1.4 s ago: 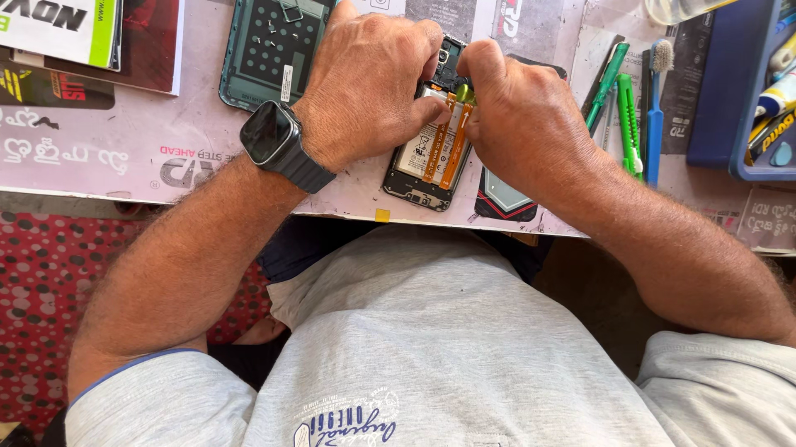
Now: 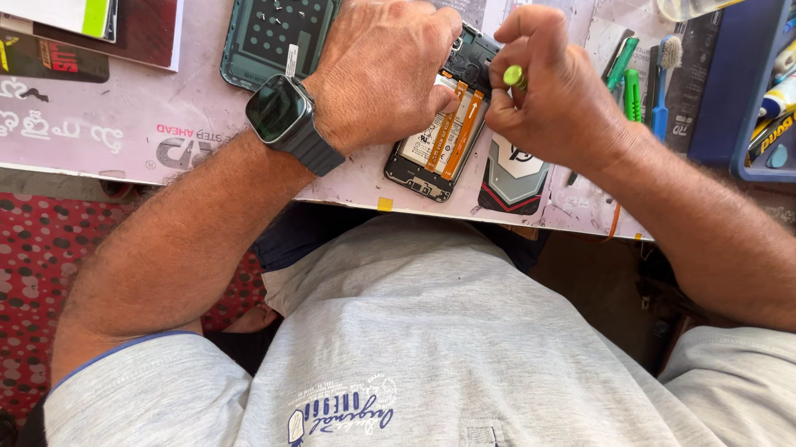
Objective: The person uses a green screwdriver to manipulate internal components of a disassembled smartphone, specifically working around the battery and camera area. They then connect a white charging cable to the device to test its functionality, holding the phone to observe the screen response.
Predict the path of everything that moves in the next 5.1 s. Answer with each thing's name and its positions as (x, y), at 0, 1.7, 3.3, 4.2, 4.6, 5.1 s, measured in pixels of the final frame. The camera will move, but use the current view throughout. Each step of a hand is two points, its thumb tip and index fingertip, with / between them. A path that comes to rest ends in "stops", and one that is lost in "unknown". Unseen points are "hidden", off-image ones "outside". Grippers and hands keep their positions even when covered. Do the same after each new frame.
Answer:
opened smartphone with exposed battery: (446, 119) (456, 127) (456, 127) (456, 127) (456, 127) (464, 134)
lime green screwdriver: (514, 79) (574, 66) (567, 18) (581, 88) (602, 87) (554, 41)
left hand: (452, 100)/(435, 49) outside (406, 71)/(411, 21) (422, 184)/(486, 27) (422, 155)/outside (436, 145)/(440, 104)
right hand: (498, 83)/(520, 39) (534, 85)/(554, 45) (509, 39)/(521, 23) (574, 94)/(637, 42) (604, 84)/(646, 49) (546, 50)/(615, 8)

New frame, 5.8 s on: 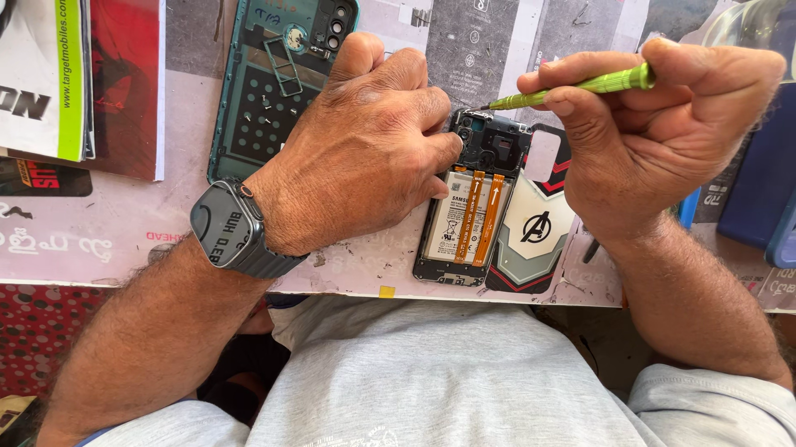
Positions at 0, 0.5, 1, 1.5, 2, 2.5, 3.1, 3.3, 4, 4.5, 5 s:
opened smartphone with exposed battery: (470, 201) (463, 203) (463, 203) (463, 203) (463, 203) (463, 203) (463, 203) (471, 208) (481, 201) stops
lime green screwdriver: (570, 91) (563, 84) (583, 65) (457, 163) (451, 161) (456, 150) (624, 100) (619, 80) (611, 75) (587, 68) (581, 73)
left hand: (447, 191)/(446, 155) (420, 98)/(441, 79) (445, 98)/(471, 32) (446, 73)/outside (442, 65)/outside (311, 9)/outside (404, 117)/(424, 64) (454, 147)/(495, 86) (460, 145)/(484, 90) (462, 148)/(494, 83) (462, 152)/(492, 90)
right hand: (563, 102)/(659, 64) (565, 94)/(661, 57) (556, 74)/(624, 33) (463, 180)/(450, 143) (463, 177)/(448, 138) (464, 162)/(460, 126) (671, 97)/(688, 60) (667, 72)/(675, 37) (664, 60)/(669, 33) (648, 27)/(636, 21) (642, 26)/(624, 33)

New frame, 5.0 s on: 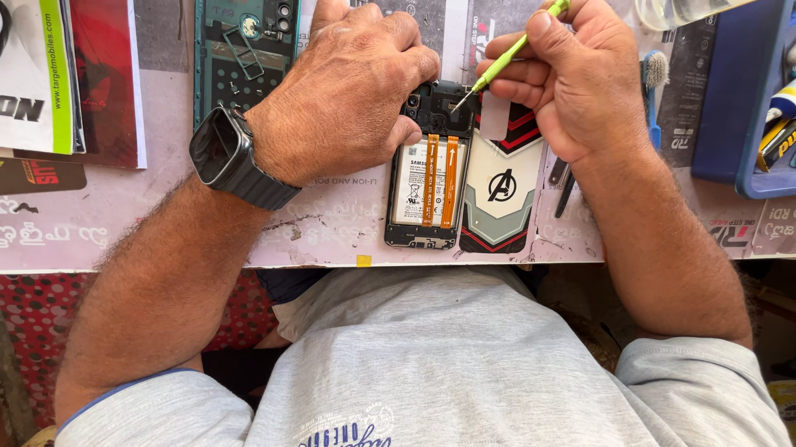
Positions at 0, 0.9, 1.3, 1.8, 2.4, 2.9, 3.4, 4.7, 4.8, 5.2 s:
opened smartphone with exposed battery: (429, 166) (423, 171) (426, 169) (430, 158) (428, 164) (427, 156) (427, 156) (436, 141) (438, 144) (449, 147)
lime green screwdriver: (509, 55) (489, 122) (489, 123) (478, 104) (490, 103) (518, 79) (572, 28) (489, 72) (491, 61) (525, 51)
black motherboard cover: (440, 109) (434, 122) (437, 122) (432, 107) (432, 110) (437, 106) (293, 2) (259, 88) stops
left hand: (414, 133)/(429, 75) (402, 147)/(418, 96) (407, 154)/(415, 100) (411, 147)/(415, 87) (417, 140)/(424, 82) (417, 140)/(424, 78) (267, 61)/(204, 11) (417, 227)/(406, 150) (416, 227)/(402, 147) (454, 213)/(407, 93)
right hand: (548, 7)/(537, 17) (459, 155)/(460, 99) (457, 153)/(455, 107) (456, 137)/(453, 90) (469, 141)/(460, 88) (485, 107)/(489, 67) (554, 21)/(546, 37) (443, 121)/(466, 54) (441, 114)/(469, 47) (463, 95)/(485, 35)

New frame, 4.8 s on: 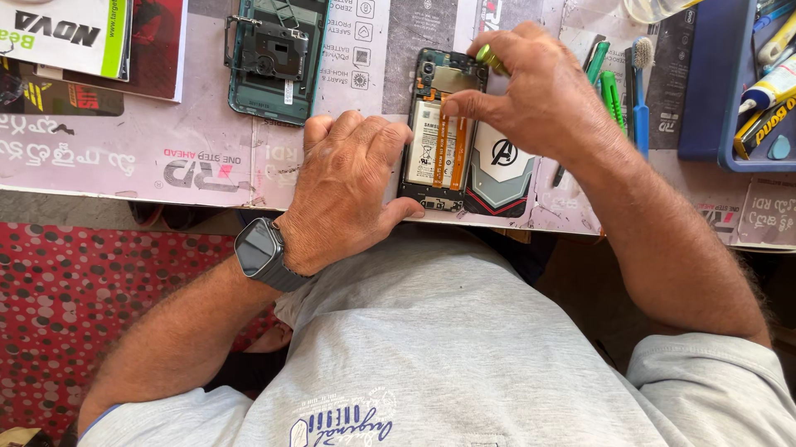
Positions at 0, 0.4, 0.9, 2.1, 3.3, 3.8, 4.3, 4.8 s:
opened smartphone with exposed battery: (443, 129) (453, 129) (452, 88) (459, 83) (458, 108) stops
lime green screwdriver: (493, 60) (524, 51) (568, 34) (521, 95) stops
green utility knife: (612, 107) (612, 107) (612, 107) (612, 107) (573, 100) (511, 111) (515, 104) (512, 103)
left hand: (420, 216)/(409, 135) (457, 200)/(415, 79) (454, 106)/(455, 26) (443, 65)/(442, 40) (436, 107)/(464, 74) (439, 104)/(464, 66) stops
right hand: (446, 109)/(473, 48) (467, 90)/(488, 38) (506, 43)/(516, 7) (520, 68)/(541, 72) (578, 134)/(565, 108) (522, 158)/(526, 130) (518, 140)/(530, 136) (517, 141)/(527, 136)

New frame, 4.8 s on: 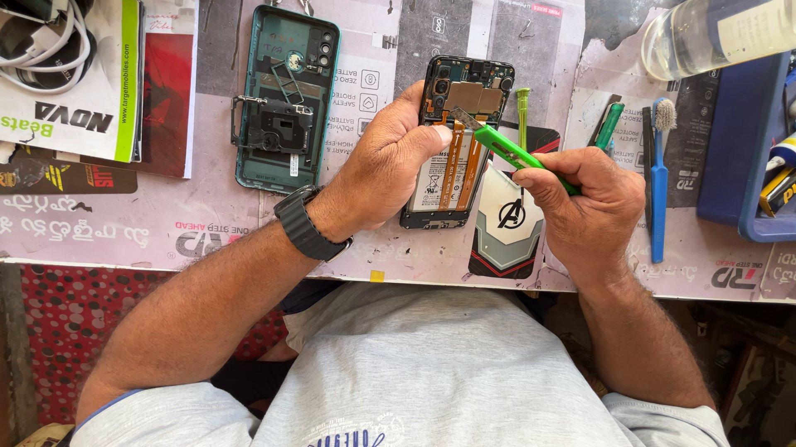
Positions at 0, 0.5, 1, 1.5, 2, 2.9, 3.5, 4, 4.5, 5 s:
opened smartphone with exposed battery: (456, 144) (460, 146) (463, 156) (464, 154) (470, 156) (474, 161) (471, 164) (471, 170) stops
green utility knife: (512, 151) (536, 140) (591, 119) (622, 120) (637, 142) stops
left hand: (442, 134)/(467, 96) (438, 144)/(470, 96) (422, 132)/(472, 94) (423, 135)/(470, 96) (441, 144)/(479, 106) (457, 146)/(472, 117) (453, 146)/(464, 123) (451, 149)/(461, 135) (450, 146)/(447, 147) (451, 148)/(452, 145)
right hand: (522, 174)/(535, 165) (558, 167)/(559, 163) (587, 138)/(610, 149) (623, 145)/(642, 148) (520, 162)/(548, 116) (479, 129)/(499, 90) (476, 141)/(494, 90) (474, 145)/(494, 102) (472, 148)/(486, 106) (471, 148)/(487, 108)

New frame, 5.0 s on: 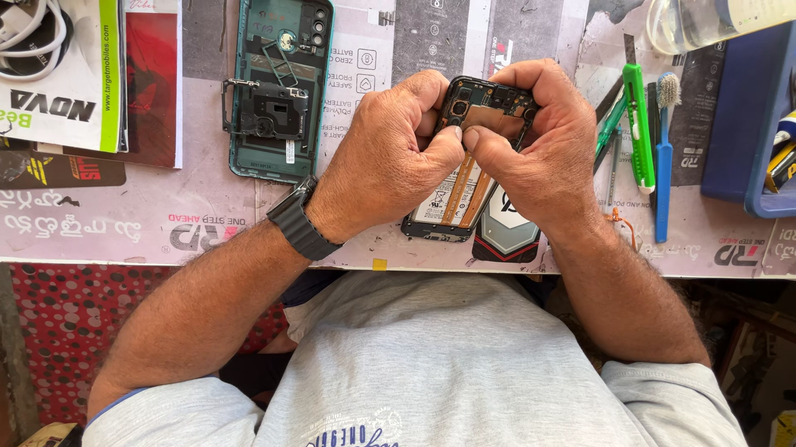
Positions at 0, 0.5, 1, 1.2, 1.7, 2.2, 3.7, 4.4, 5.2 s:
opened smartphone with exposed battery: (469, 159) (476, 145) (399, 123) (424, 118) (484, 128) (482, 134) (480, 123) (481, 127) (483, 131)
left hand: (452, 130)/(453, 127) (453, 113)/(460, 92) (387, 35)/(455, 32) (404, 47)/(439, 11) (443, 101)/(460, 64) (451, 118)/(471, 78) (455, 102)/(473, 41) (452, 101)/(471, 59) (447, 121)/(482, 56)
right hand: (473, 130)/(491, 86) (496, 127)/(506, 77) (355, 273)/(414, 193) (424, 237)/(475, 154) (501, 121)/(498, 87) (484, 109)/(497, 74) (477, 101)/(506, 73) (481, 99)/(506, 77) (488, 112)/(512, 80)

